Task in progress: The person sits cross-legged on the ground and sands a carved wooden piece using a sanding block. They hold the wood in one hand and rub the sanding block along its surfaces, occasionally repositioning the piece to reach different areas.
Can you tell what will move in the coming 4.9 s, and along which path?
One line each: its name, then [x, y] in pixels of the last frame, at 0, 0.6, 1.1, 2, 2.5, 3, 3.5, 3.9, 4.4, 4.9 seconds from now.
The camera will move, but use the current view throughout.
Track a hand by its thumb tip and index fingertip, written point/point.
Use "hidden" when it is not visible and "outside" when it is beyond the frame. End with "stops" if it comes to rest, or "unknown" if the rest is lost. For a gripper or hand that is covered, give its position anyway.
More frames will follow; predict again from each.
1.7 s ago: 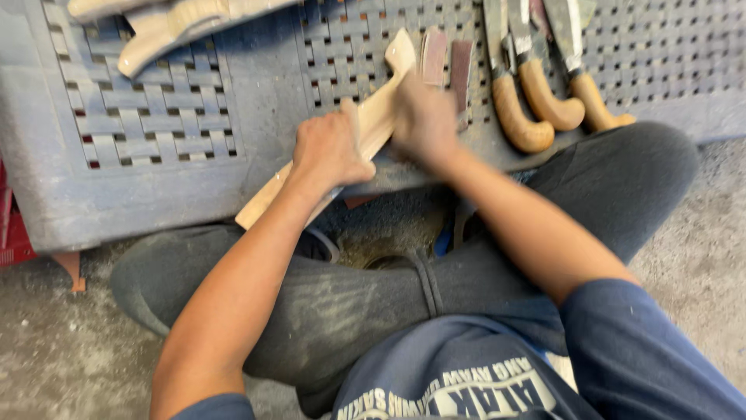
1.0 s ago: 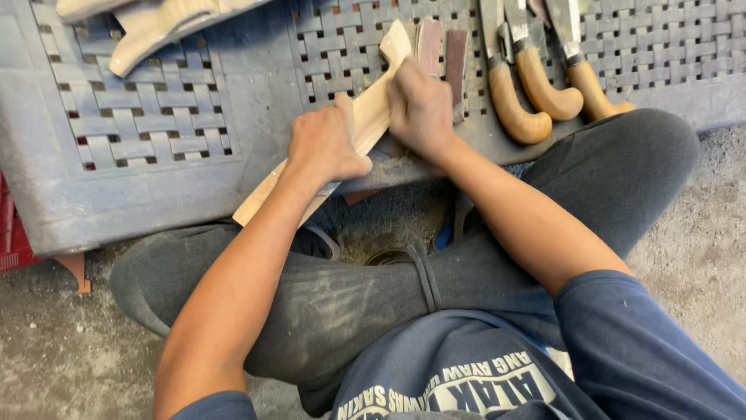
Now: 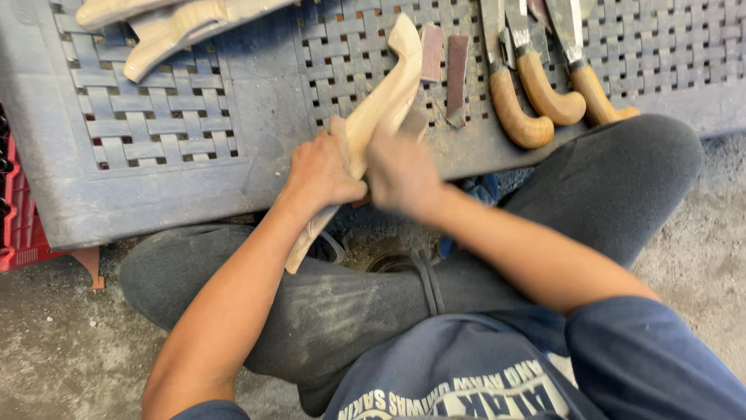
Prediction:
carved wooden sheath piece: [356, 138] [356, 152] [357, 142] [356, 143] [359, 144] [357, 140] [369, 133] stops
folded sandpaper sanding block: [402, 95] [402, 109] hidden hidden [413, 83] [368, 155] hidden hidden hidden hidden
left hand: [353, 187]/[335, 136] [351, 192]/[330, 134] [353, 190]/[333, 136] [353, 193]/[334, 141] [354, 194]/[333, 139] [353, 190]/[335, 137] [380, 166]/[347, 126] [386, 162]/[353, 122] [381, 172]/[351, 126] [379, 172]/[350, 125]
right hand: [385, 131]/[386, 120] [390, 124]/[394, 121] [379, 144]/[383, 141] [389, 143]/[385, 136] [393, 109]/[398, 106] [388, 131]/[389, 126] [391, 120]/[397, 117] [396, 115]/[402, 113] [391, 120]/[397, 119] [403, 102]/[409, 106]

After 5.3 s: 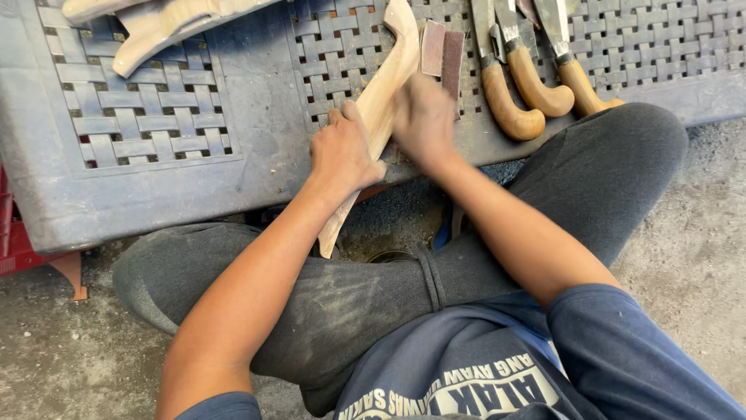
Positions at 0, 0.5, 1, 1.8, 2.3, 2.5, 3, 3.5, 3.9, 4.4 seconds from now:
folded sandpaper sanding block: hidden hidden hidden [374, 136] [408, 75] [376, 136] [410, 81] [401, 97] [393, 110] [384, 127]
left hand: [380, 161]/[346, 119] [378, 163]/[346, 120] [377, 168]/[346, 122] [376, 164]/[344, 118] [375, 170]/[345, 123] [375, 168]/[345, 119] [371, 186]/[337, 116] [379, 184]/[336, 132] stops
right hand: [401, 101]/[405, 101] [386, 120]/[392, 119] [394, 104]/[403, 109] [379, 112]/[391, 113] [387, 103]/[394, 102] [383, 114]/[391, 114] [401, 80]/[411, 84] [390, 118]/[401, 124] [385, 130]/[395, 136] [377, 124]/[388, 128]

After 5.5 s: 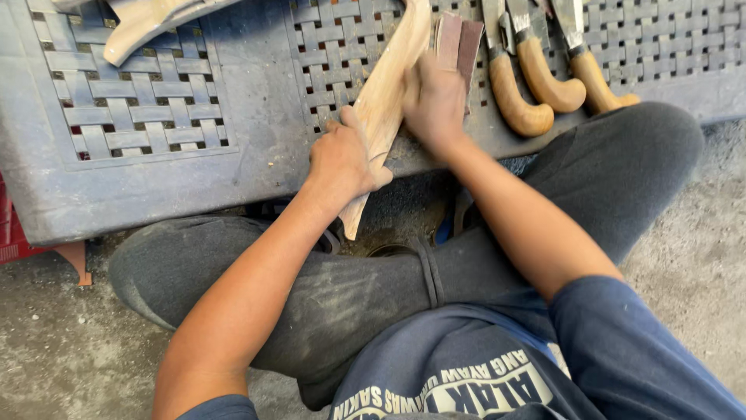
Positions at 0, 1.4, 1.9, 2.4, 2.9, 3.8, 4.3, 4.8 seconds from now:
folded sandpaper sanding block: hidden [407, 70] [389, 127] [387, 121] [386, 116] [386, 116] [387, 115] [429, 41]
left hand: [386, 181]/[341, 123] [381, 164]/[342, 105] [382, 157]/[341, 106] [385, 168]/[344, 113] [382, 163]/[341, 106] [380, 172]/[344, 110] [376, 167]/[343, 108] [379, 172]/[344, 110]
right hand: [396, 94]/[407, 103] [393, 91]/[406, 100] [384, 100]/[395, 103] [397, 78]/[410, 83] [386, 97]/[398, 94] [400, 74]/[412, 74] [392, 102]/[402, 88] [407, 58]/[417, 58]

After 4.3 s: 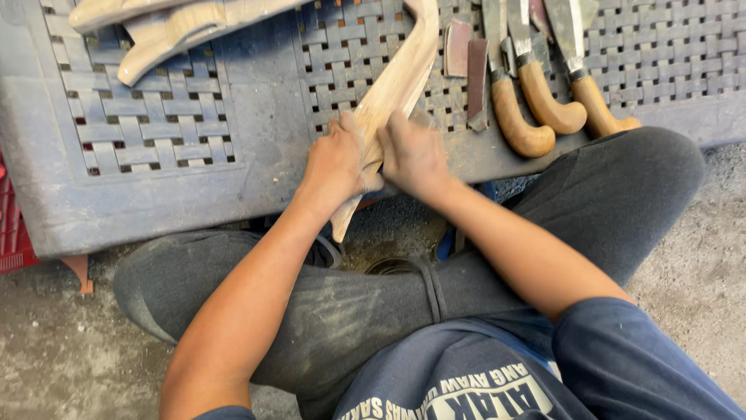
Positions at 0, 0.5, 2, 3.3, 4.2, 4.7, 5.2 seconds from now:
carved wooden sheath piece: [386, 104] [385, 106] [382, 101] [382, 100] [387, 85] [399, 84] [412, 94]
folded sandpaper sanding block: [387, 128] [429, 57] hidden hidden hidden [418, 111] [442, 118]
left hand: [376, 179]/[344, 121] [380, 184]/[346, 123] [379, 177]/[344, 116] [380, 177]/[345, 119] [374, 187]/[334, 127] [385, 181]/[348, 137] [406, 176]/[363, 146]
right hand: [392, 116]/[402, 102] [407, 73]/[417, 74] [387, 102]/[400, 103] [396, 85]/[407, 81] [399, 65]/[416, 78] [409, 122]/[414, 113] [434, 120]/[452, 90]

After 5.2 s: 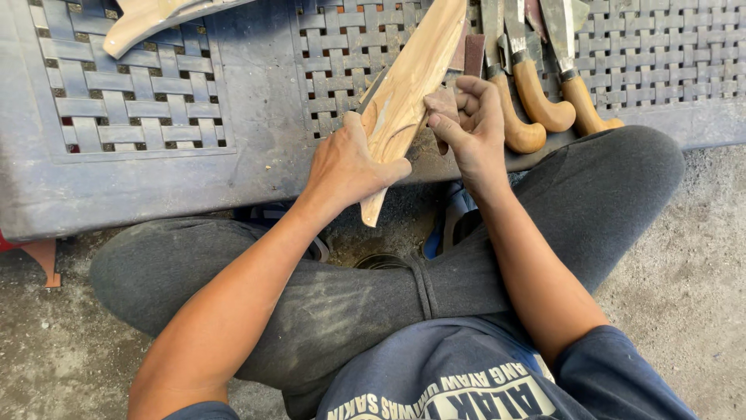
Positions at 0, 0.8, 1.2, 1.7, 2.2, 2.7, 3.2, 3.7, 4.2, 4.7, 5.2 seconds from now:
folded sandpaper sanding block: [442, 111] [450, 112] [457, 113] [434, 123] [420, 138] [411, 116] [411, 105] [411, 128] [410, 112] [413, 119] [416, 110]
left hand: [402, 168]/[359, 137] [400, 172]/[360, 135] [398, 173]/[359, 135] [399, 172]/[360, 136] [394, 169]/[356, 129] [391, 172]/[350, 127] [388, 170]/[347, 124] [389, 172]/[347, 126] [388, 172]/[348, 126] stops
right hand: [433, 112]/[452, 84] [435, 112]/[444, 103] [469, 100]/[449, 94] [438, 100]/[440, 116] [423, 103]/[425, 112] [417, 102]/[425, 120] [417, 99]/[425, 116] [419, 108]/[430, 124] [408, 106]/[418, 120] [422, 100]/[432, 116] [412, 97]/[422, 111]

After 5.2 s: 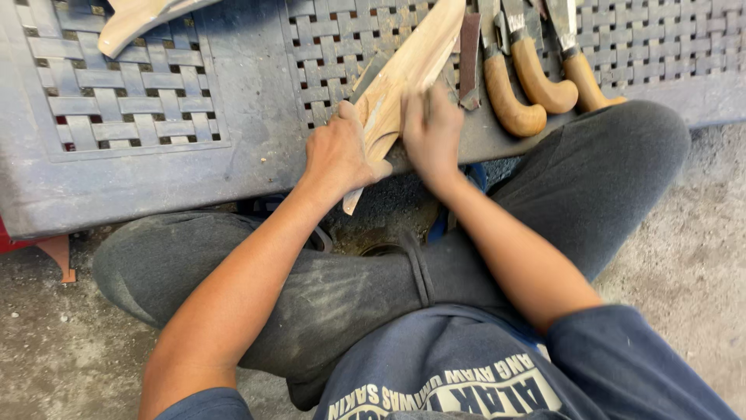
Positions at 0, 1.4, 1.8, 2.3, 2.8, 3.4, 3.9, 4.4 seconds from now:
carved wooden sheath piece: [403, 77] [396, 64] [397, 73] [397, 76] [397, 73] [397, 73] [397, 71] [396, 83]
folded sandpaper sanding block: [409, 105] [407, 150] [416, 117] [404, 105] [401, 128] [436, 86] [407, 86] [449, 75]
left hand: [386, 173]/[345, 123] [385, 161]/[339, 118] [382, 163]/[340, 119] [380, 168]/[339, 120] [380, 163]/[339, 117] [380, 166]/[339, 121] [382, 169]/[339, 118] [365, 154]/[332, 101]
right hand: [405, 92]/[416, 106] [409, 120]/[415, 133] [423, 102]/[429, 115] [405, 102]/[417, 118] [405, 92]/[416, 106] [440, 69]/[437, 87] [408, 88]/[419, 101] [463, 39]/[464, 61]

